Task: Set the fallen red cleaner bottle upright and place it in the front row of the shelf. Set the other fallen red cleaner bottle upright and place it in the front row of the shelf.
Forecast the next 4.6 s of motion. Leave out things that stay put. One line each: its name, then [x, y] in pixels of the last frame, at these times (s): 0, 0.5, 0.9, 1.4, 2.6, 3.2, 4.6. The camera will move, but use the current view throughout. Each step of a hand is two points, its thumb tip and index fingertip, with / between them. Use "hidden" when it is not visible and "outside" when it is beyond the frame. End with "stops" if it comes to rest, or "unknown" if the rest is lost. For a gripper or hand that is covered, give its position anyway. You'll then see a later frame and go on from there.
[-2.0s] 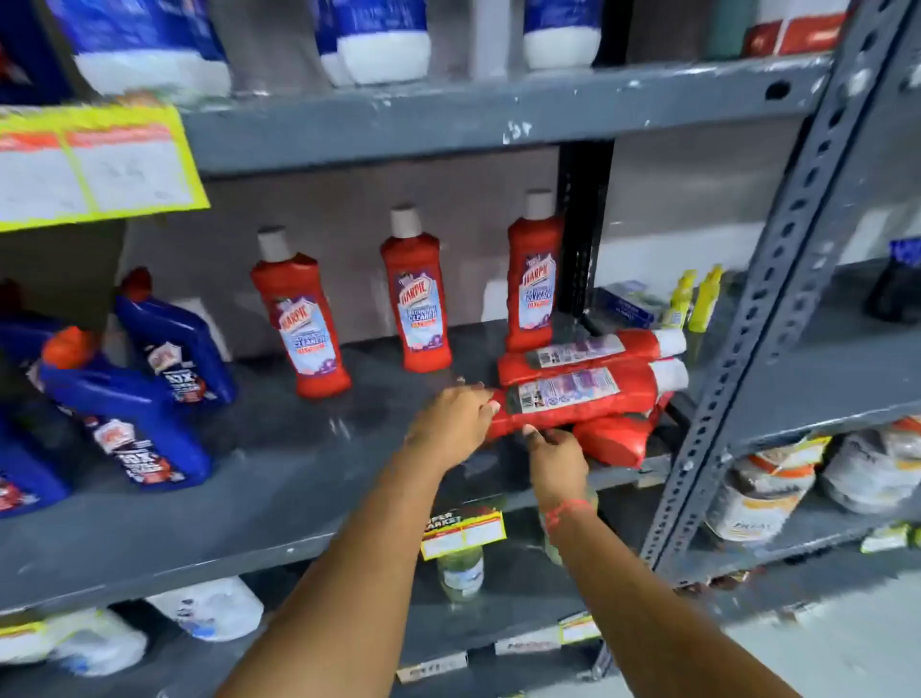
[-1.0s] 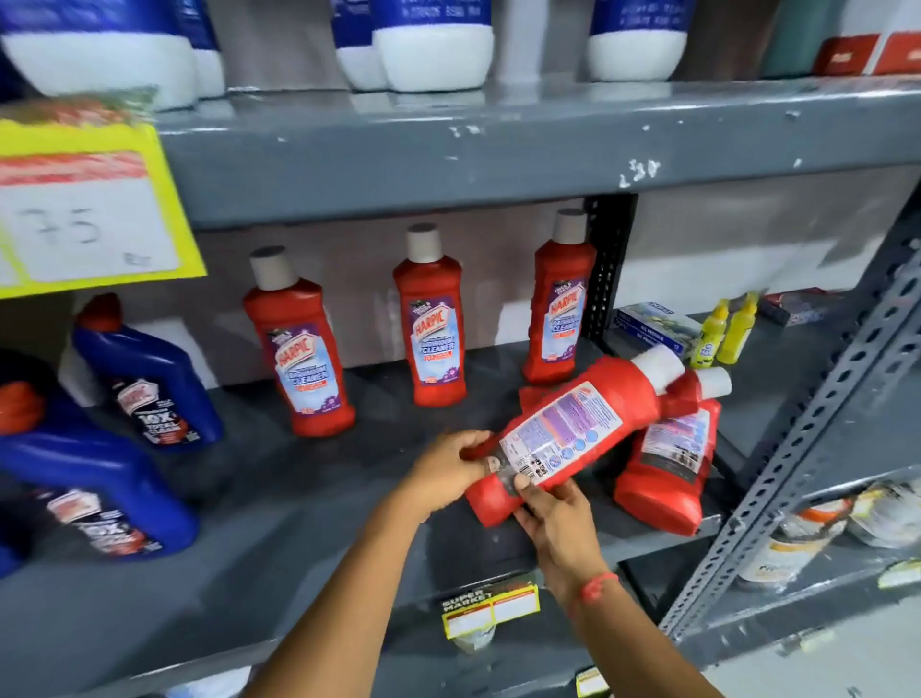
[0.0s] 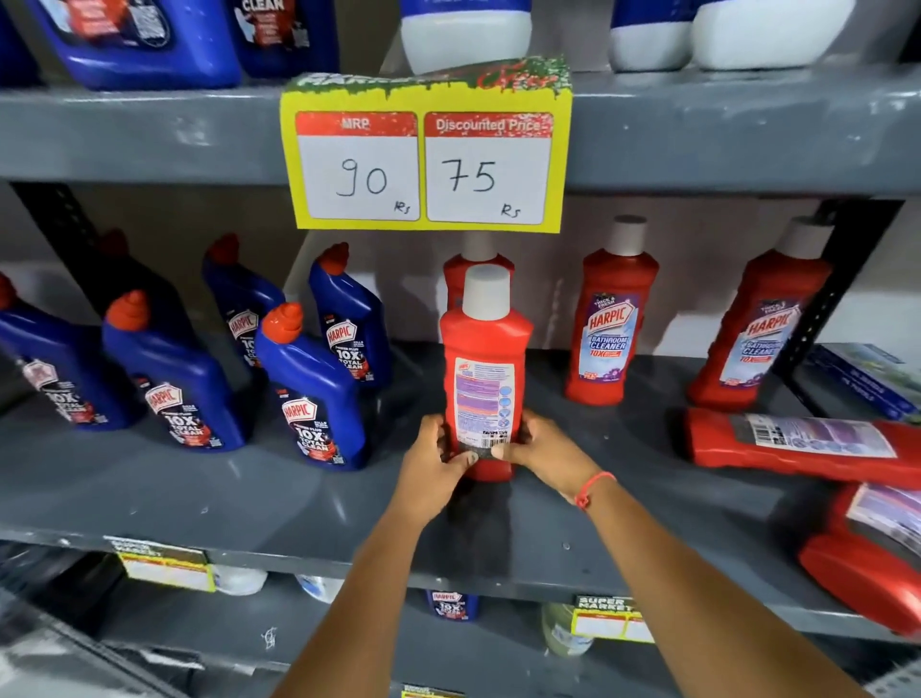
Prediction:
red Harpic cleaner bottle: [820, 443] [820, 443] [820, 443] [820, 443] [844, 447] [694, 388] [618, 374]
left hand: [473, 459]/[460, 424] [457, 470]/[458, 444] [437, 451]/[450, 426] [455, 459]/[456, 424] [729, 416]/[725, 423] [640, 454]/[625, 431] [590, 451]/[579, 419]
right hand: [488, 453]/[483, 410] [487, 464]/[488, 426] [462, 471]/[466, 430] [480, 462]/[476, 422] [765, 447]/[763, 445] [648, 449]/[662, 407] [600, 458]/[601, 428]

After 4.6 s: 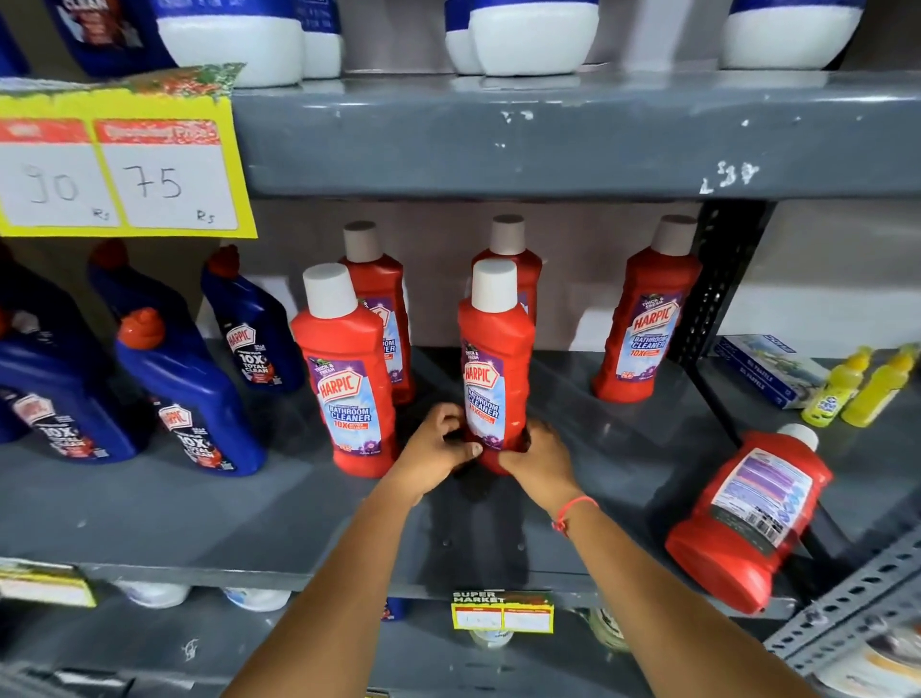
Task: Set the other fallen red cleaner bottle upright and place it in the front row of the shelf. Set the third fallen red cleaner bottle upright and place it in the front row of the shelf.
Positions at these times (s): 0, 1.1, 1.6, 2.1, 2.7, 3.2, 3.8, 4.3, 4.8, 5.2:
red Harpic cleaner bottle: [753, 511] [753, 511] [745, 508] [692, 389] [668, 374] [672, 374] [677, 381] [674, 376] [679, 382] [706, 414]
left hand: [479, 447]/[472, 416] [550, 459]/[542, 486] [727, 514]/[723, 507] [674, 452]/[687, 410] [637, 433]/[645, 413] [605, 441]/[639, 438] [643, 454]/[640, 421] [634, 454]/[625, 431] [614, 475]/[617, 438] [637, 514]/[642, 470]
right hand: [490, 454]/[496, 424] [643, 427]/[634, 410] unknown

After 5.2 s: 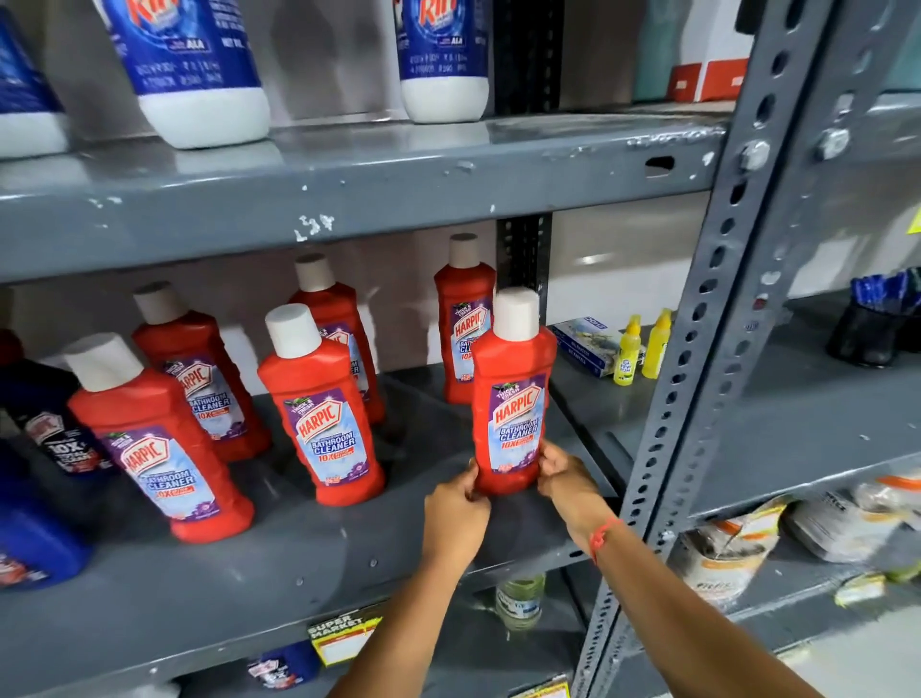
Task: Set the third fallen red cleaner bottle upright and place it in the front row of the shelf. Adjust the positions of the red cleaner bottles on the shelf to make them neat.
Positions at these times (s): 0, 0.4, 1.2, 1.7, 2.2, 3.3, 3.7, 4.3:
red Harpic cleaner bottle: [160, 448] [160, 448] [160, 448] [160, 448] [160, 448] [142, 487] [124, 509] [115, 503]
red Harpic cleaner bottle: [321, 413] [321, 413] [323, 408] [333, 443] [330, 451] stops
left hand: [474, 500]/[477, 459] [480, 503]/[480, 459] [327, 519]/[336, 475] [334, 572]/[338, 503] [249, 593]/[244, 542] [169, 621]/[188, 553] [156, 645]/[159, 559] [148, 638]/[163, 557]
right hand: [541, 477]/[515, 436] [548, 510]/[554, 448] [354, 470]/[355, 447] [374, 508]/[370, 488] [357, 586]/[339, 577] [205, 598]/[204, 534] [193, 640]/[190, 549] [186, 633]/[184, 549]

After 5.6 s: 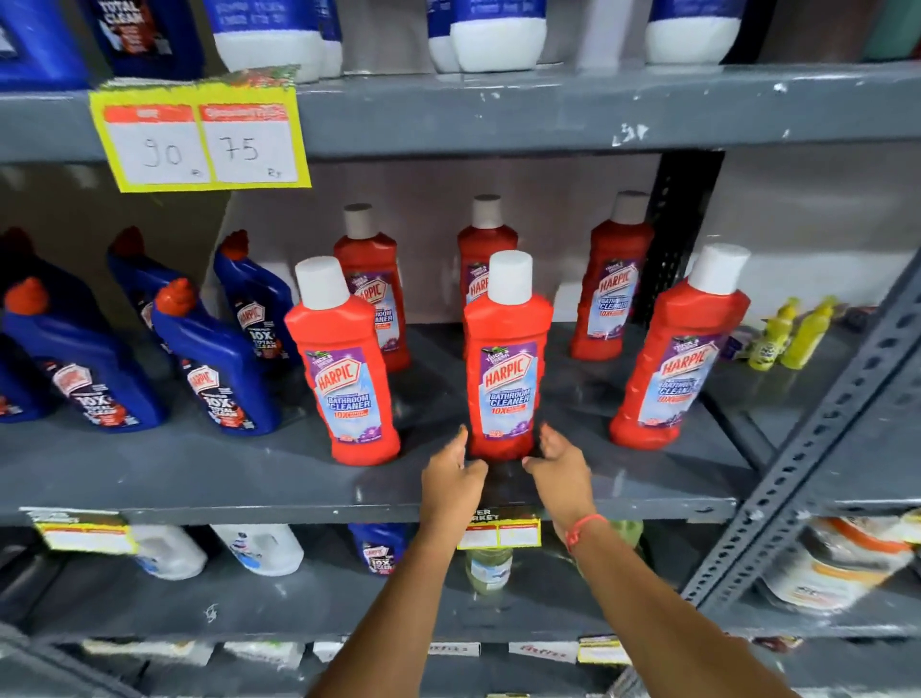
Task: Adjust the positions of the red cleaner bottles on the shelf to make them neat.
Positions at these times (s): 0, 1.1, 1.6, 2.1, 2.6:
left hand: [476, 469]/[481, 430] [481, 456]/[492, 414] [533, 481]/[543, 453] [641, 453]/[612, 407] [637, 456]/[625, 407]
right hand: [524, 470]/[524, 427] [512, 471]/[503, 414] [604, 471]/[608, 437] [671, 446]/[676, 411] [662, 465]/[644, 402]

